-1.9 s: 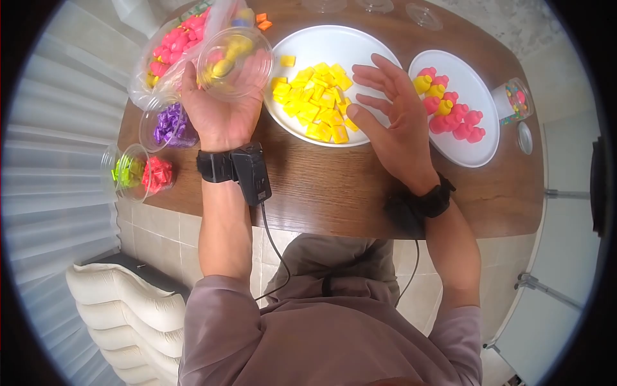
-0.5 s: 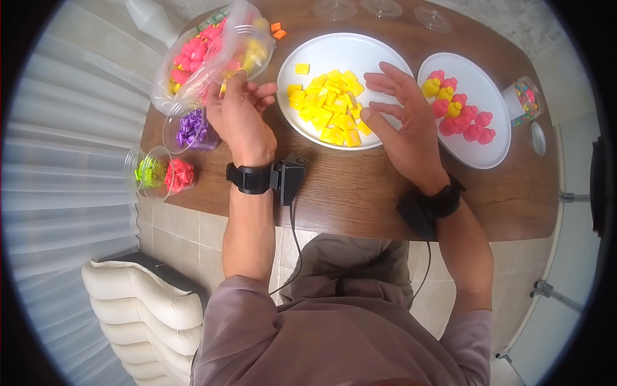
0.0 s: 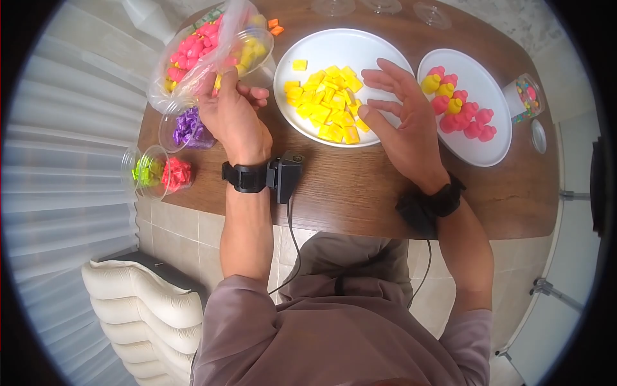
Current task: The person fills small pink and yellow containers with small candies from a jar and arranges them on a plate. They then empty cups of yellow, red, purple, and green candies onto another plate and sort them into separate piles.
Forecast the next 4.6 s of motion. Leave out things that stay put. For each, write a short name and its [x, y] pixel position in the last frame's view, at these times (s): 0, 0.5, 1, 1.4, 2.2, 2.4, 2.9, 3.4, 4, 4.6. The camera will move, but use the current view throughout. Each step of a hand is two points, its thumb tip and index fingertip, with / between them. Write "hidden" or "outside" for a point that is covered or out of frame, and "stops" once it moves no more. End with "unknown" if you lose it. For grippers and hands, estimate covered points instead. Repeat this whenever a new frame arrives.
clear plastic cup for red candies: [164, 173] [164, 173] [164, 173] [169, 174] [251, 167] [329, 91] [388, 78] [380, 62] [389, 57] [390, 56]
bunch of red wrapped candies: [176, 174] [176, 174] [176, 174] [182, 174] [266, 169] [340, 104] [398, 88] [392, 72] [398, 65] [399, 64]
left hand: [231, 65]/[227, 64] [241, 64]/[237, 62] [182, 179]/[153, 182] [180, 184]/[154, 191] [275, 175]/[215, 145] [339, 123]/[305, 69] [392, 106]/[357, 44] [365, 83]/[333, 39] [305, 43]/[308, 48] [309, 43]/[304, 59]
right hand: [365, 111]/[377, 63] [366, 109]/[376, 63] [371, 106]/[379, 63] [372, 108]/[381, 68] [396, 90]/[395, 69] [433, 76]/[403, 67] [423, 69]/[380, 69] [401, 84]/[381, 66] [395, 84]/[406, 59] [395, 83]/[408, 56]

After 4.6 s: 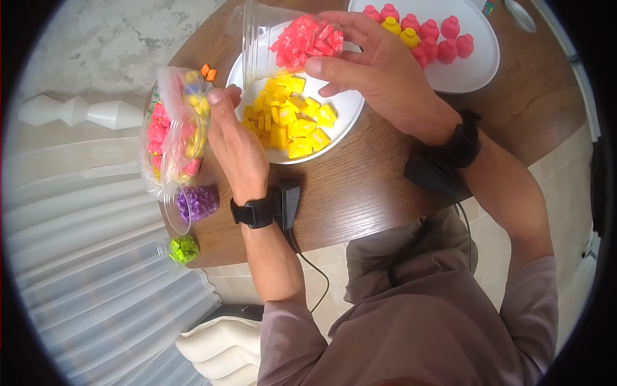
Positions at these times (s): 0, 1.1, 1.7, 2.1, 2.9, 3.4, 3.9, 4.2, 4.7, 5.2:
clear plastic cup for red candies: [289, 42] [255, 70] [252, 75] [240, 75] [217, 72] [245, 72] [138, 133] [189, 132] stops
bunch of red wrapped candies: [307, 42] [268, 69] [261, 74] [247, 75] [247, 83] stops
left hand: [210, 93]/[234, 95] [225, 99]/[229, 94] [232, 94]/[242, 100] [209, 105]/[223, 102] [196, 112]/[208, 102] [202, 105]/[201, 99] [127, 165]/[124, 164] [175, 147]/[155, 148] [194, 194]/[149, 204] [196, 198]/[156, 208]
right hand: [309, 69]/[316, 24] [319, 105]/[293, 56] [316, 108]/[291, 61] [318, 109]/[292, 55] [320, 113]/[286, 63] [319, 97]/[309, 34] [325, 89]/[313, 28] [321, 92]/[308, 32] [318, 97]/[299, 46] [319, 97]/[296, 60]

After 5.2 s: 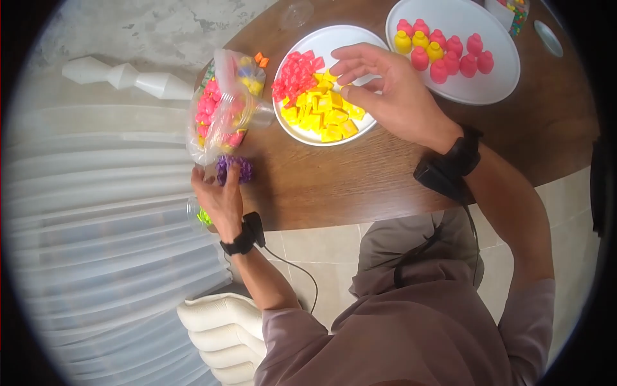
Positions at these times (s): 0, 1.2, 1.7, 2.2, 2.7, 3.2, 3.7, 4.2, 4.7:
clear plastic cup for purple candies: [227, 171] [345, 56] [342, 60] [356, 50] [354, 39] [360, 21] [319, 59] [233, 170] [232, 154]
bunch of purple wrapped candies: [234, 170] [354, 59] [342, 66] [334, 67] stops
left hand: [235, 164]/[196, 168] [248, 81]/[272, 68] [266, 76]/[303, 74] [266, 77]/[304, 74] [266, 77]/[303, 74] [274, 76]/[298, 72] [299, 94]/[263, 60] [239, 165]/[196, 166] [365, 240]/[346, 224]
right hand: [351, 92]/[336, 60] [336, 82]/[358, 39] [343, 73]/[368, 43] [355, 58]/[371, 18] [356, 49]/[368, 5] [367, 27]/outside [344, 62]/[341, 25] [346, 56]/[342, 34] [348, 53]/[347, 32]

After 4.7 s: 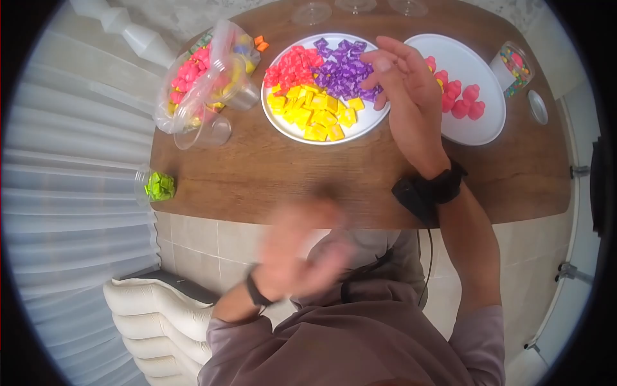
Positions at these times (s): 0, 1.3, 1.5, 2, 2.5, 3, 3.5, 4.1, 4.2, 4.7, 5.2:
left hand: [338, 244]/[326, 224] [419, 377]/[408, 379] [412, 354]/[395, 353] [375, 290]/[375, 279] [376, 274]/[369, 272] [367, 243]/[365, 243] [315, 246]/[315, 251] [437, 275]/[433, 280] [436, 271]/[433, 275] [400, 248]/[398, 254] [234, 237]/[231, 236]
right hand: [376, 61]/[375, 44] [388, 52]/[385, 42] [391, 55]/[385, 42] [390, 51]/[379, 47] [418, 97]/[400, 78] [507, 212]/[500, 194] [494, 215]/[504, 197] [448, 197]/[456, 198] [446, 198]/[455, 199] [460, 204]/[461, 207] [416, 223]/[418, 214]

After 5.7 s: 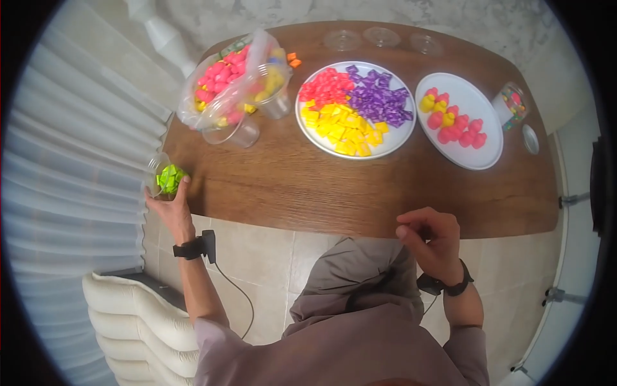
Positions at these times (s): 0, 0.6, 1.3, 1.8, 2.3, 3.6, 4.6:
clear plastic cup for green candies: [165, 178] [243, 172] [455, 176] [429, 143] [407, 134] [386, 104] [383, 86]
bunch of green wrapped candies: [171, 179] [245, 180] [453, 184] [438, 152] [416, 143] [391, 115] [387, 118]
left hand: [183, 177]/[148, 184] [272, 190]/[222, 149] [422, 193]/[418, 144] [393, 178]/[386, 137] [372, 172]/[372, 139] [378, 148]/[372, 138] [373, 142]/[367, 131]
right hand: [400, 229]/[401, 221] [439, 200]/[441, 195] [432, 207]/[462, 158] [426, 173]/[443, 122] [416, 164]/[426, 116] [414, 102]/[386, 79] [423, 90]/[391, 59]

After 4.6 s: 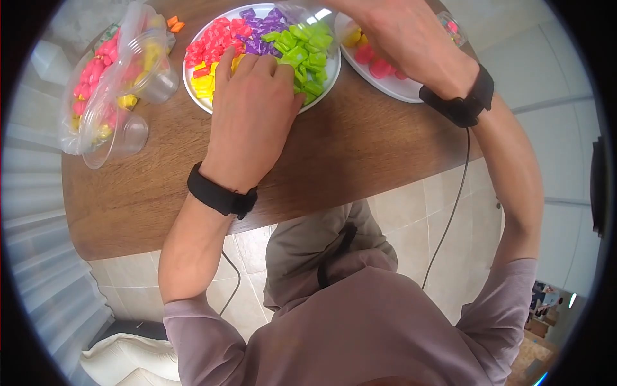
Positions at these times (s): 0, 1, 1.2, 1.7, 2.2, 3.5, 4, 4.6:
clear plastic cup for green candies: [308, 14] [354, 30] [374, 52] [380, 50] [405, 73] [145, 164] stops
left hand: [295, 94]/[286, 81] [300, 92]/[289, 82] [299, 91]/[288, 83] [302, 91]/[289, 87] [302, 72]/[299, 69] [452, 307]/[472, 279] [490, 377]/[504, 370] outside
right hand: [361, 16]/outside [400, 34]/outside [410, 67]/[388, 13] [400, 61]/[398, 17] [409, 104]/[449, 53] [428, 141]/[437, 131] [430, 139]/[433, 133] [430, 141]/[430, 134]

